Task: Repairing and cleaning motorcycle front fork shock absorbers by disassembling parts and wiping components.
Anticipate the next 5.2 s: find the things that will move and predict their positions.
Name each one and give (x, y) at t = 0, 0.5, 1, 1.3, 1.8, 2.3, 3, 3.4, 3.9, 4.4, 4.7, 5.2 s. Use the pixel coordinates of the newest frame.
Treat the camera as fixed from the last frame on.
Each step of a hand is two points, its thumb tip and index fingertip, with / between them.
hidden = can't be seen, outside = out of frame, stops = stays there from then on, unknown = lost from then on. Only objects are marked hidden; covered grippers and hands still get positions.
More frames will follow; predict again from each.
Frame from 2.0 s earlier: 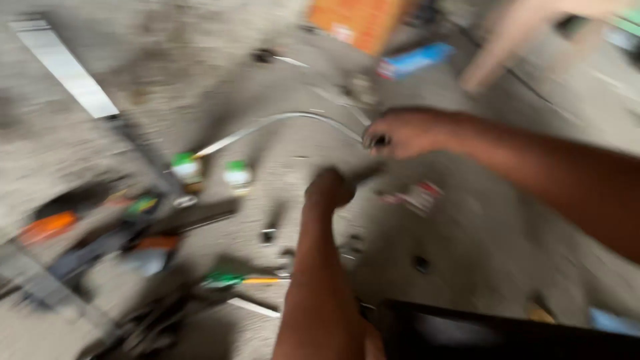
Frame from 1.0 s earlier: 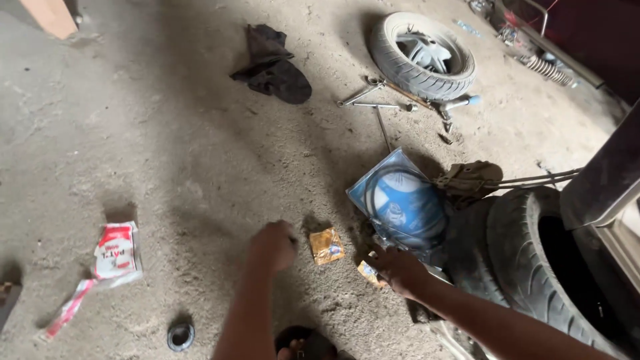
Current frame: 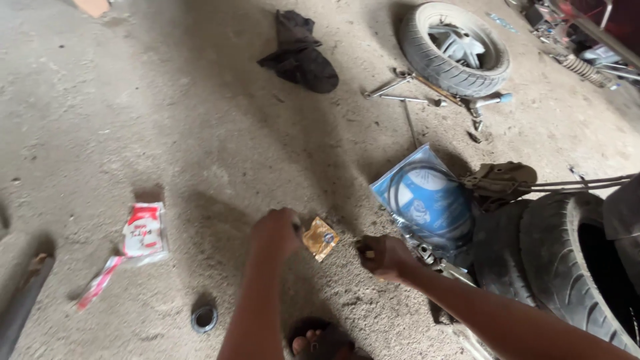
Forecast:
red and white plastic wrapper: (143, 233) (143, 233) (152, 271) (162, 273) outside stops
small yellow seal packet: (320, 238) (315, 247) hidden hidden hidden hidden hidden outside outside hidden hidden hidden
small yellow seal packet: (369, 256) (338, 271) hidden hidden hidden hidden hidden hidden hidden hidden hidden hidden
left hand: (301, 230)/(293, 221) (204, 256)/(202, 255) outside outside outside unknown
right hand: (360, 255)/(359, 247) (326, 255)/(320, 244) (220, 253)/(188, 246) (216, 232)/(195, 212) (274, 304)/(246, 303) outside outside outside outside outside outside outside

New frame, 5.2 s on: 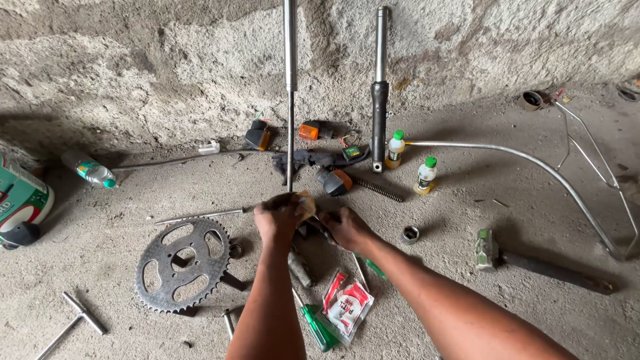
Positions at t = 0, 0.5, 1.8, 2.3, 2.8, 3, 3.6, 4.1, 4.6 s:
fork outer tube: (296, 264) (296, 264) (296, 264) (296, 264) (263, 238) (255, 232) (237, 217) (208, 236) (153, 236)
black rubber oil seal: hidden hidden hidden (338, 194) (328, 200) (322, 201) (349, 191) (340, 191) (288, 188)
green and yellow screwdriver: (350, 248) (379, 285) stops
small yellow seal packet: (303, 206) (317, 186) (322, 216) (323, 257) (334, 284) stops
left hand: (296, 197)/(295, 194) (304, 174)/(304, 172) (313, 210)/(319, 209) (299, 234)/(298, 236) (280, 240)/(280, 251) (282, 238)/(268, 237) (281, 206)/(265, 205) (304, 201)/(293, 192) (307, 211)/(301, 199)
right hand: (321, 216)/(329, 216) (355, 208)/(362, 224) (326, 210)/(337, 202) (332, 190)/(333, 200) (332, 184)/(320, 190) (330, 185)/(313, 194) (355, 173)/(337, 184) (336, 168)/(335, 176) (283, 206)/(283, 182)

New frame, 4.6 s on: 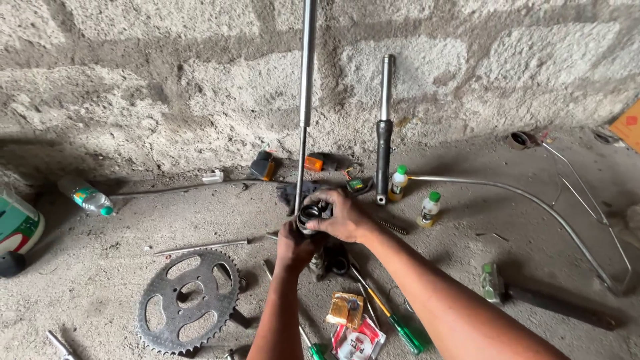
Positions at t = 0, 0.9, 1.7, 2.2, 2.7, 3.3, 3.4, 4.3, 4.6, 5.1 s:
green-headed hammer: (538, 299) (538, 299) (538, 299) (542, 308) (517, 306) (423, 216) (392, 206) (367, 212) (369, 208) (392, 192)
fork outer tube: (313, 240) (314, 243) (310, 238) (314, 216) (322, 237) (324, 226) (323, 226) (315, 227) (315, 226) (318, 223)
black rubber oil seal: (312, 212) (313, 213) (305, 210) (307, 184) (315, 205) (319, 199) (318, 197) (322, 201) (322, 200) (325, 193)
left hand: (327, 234)/(322, 223) (334, 236)/(326, 220) (328, 222)/(317, 215) (332, 194)/(317, 188) (339, 214)/(328, 207) (339, 209)/(325, 199) (336, 207)/(324, 195) (336, 208)/(324, 190) (328, 198)/(317, 192) (332, 200)/(318, 191)
right hand: (307, 229)/(307, 206) (313, 230)/(318, 205) (397, 288)/(397, 290) (477, 292)/(497, 285) (506, 312)/(518, 301) (398, 164)/(395, 178) (359, 153)/(358, 169) (325, 193)/(343, 195) (327, 186)/(343, 188) (345, 172)/(353, 181)

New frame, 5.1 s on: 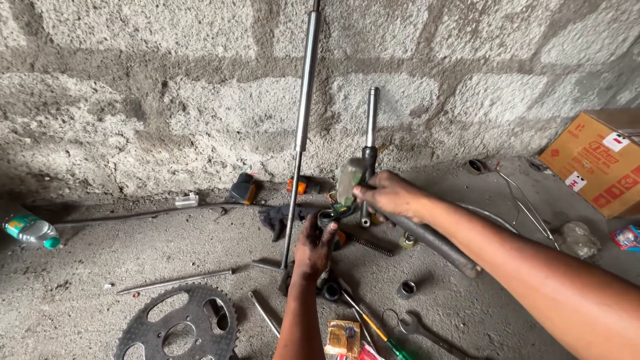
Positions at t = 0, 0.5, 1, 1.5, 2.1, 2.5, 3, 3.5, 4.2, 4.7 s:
green-headed hammer: (402, 217) (399, 222) (402, 222) (403, 225) (399, 218) (387, 221) (385, 223) (389, 214) (378, 220) (378, 220)
left hand: (337, 225)/(316, 215) (330, 215)/(329, 211) (332, 212)/(328, 213) (335, 214)/(334, 213) (332, 216)/(334, 217) (331, 215)/(336, 219) (336, 221)/(328, 211) (344, 223)/(326, 212) (350, 233)/(335, 223) (346, 234)/(330, 213)
right hand: (355, 197)/(361, 206) (355, 200)/(364, 198) (359, 202)/(369, 202) (361, 208)/(370, 215) (358, 195)/(367, 195) (348, 196)/(352, 205) (345, 199)/(352, 209) (349, 188)/(353, 198) (341, 201)/(351, 212) (342, 200)/(350, 213)

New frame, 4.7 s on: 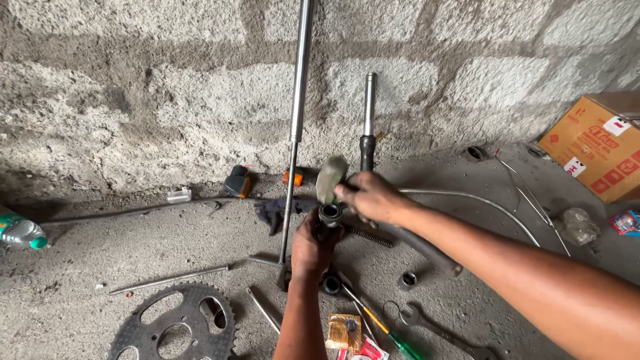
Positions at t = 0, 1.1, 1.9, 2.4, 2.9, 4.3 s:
green-headed hammer: (378, 217) (357, 207) (383, 294) (408, 331) stops
fork outer tube: (328, 238) (330, 243) (324, 243) (327, 255) (324, 258) (320, 260)
black rubber oil seal: (330, 211) (333, 216) (326, 215) (334, 226) (327, 230) (323, 230)
left hand: (344, 230)/(327, 208) (345, 233)/(331, 217) (335, 235)/(325, 215) (340, 247)/(336, 224) (335, 253)/(331, 226) (340, 250)/(333, 227)
right hand: (340, 195)/(348, 208) (333, 201)/(344, 214) (362, 252)/(367, 254) (353, 292)/(363, 268) (344, 316)/(358, 283) (381, 327)/(390, 299)

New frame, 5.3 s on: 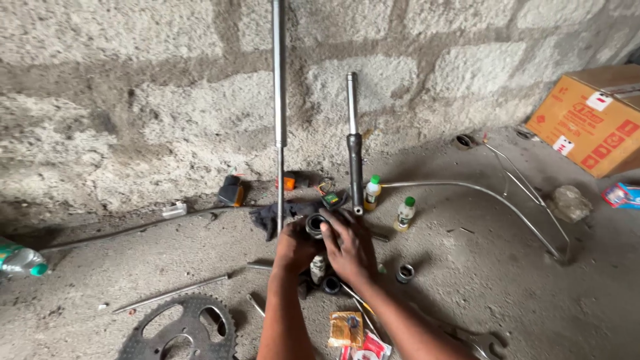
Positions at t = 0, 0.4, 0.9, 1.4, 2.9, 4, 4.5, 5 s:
green-headed hammer: (406, 314) (406, 314) (391, 289) (384, 288) (398, 306) (381, 308) stops
steel socket: (404, 273) (404, 273) (404, 273) (404, 273) (404, 273) (345, 182) (315, 213) (324, 212)
right hand: (322, 226)/(323, 211) (346, 212)/(342, 215) (378, 274)/(387, 262) (377, 295)/(393, 289) (385, 302)/(395, 300) (349, 190)/(350, 173) (321, 226)/(307, 200) (320, 221)/(322, 201)

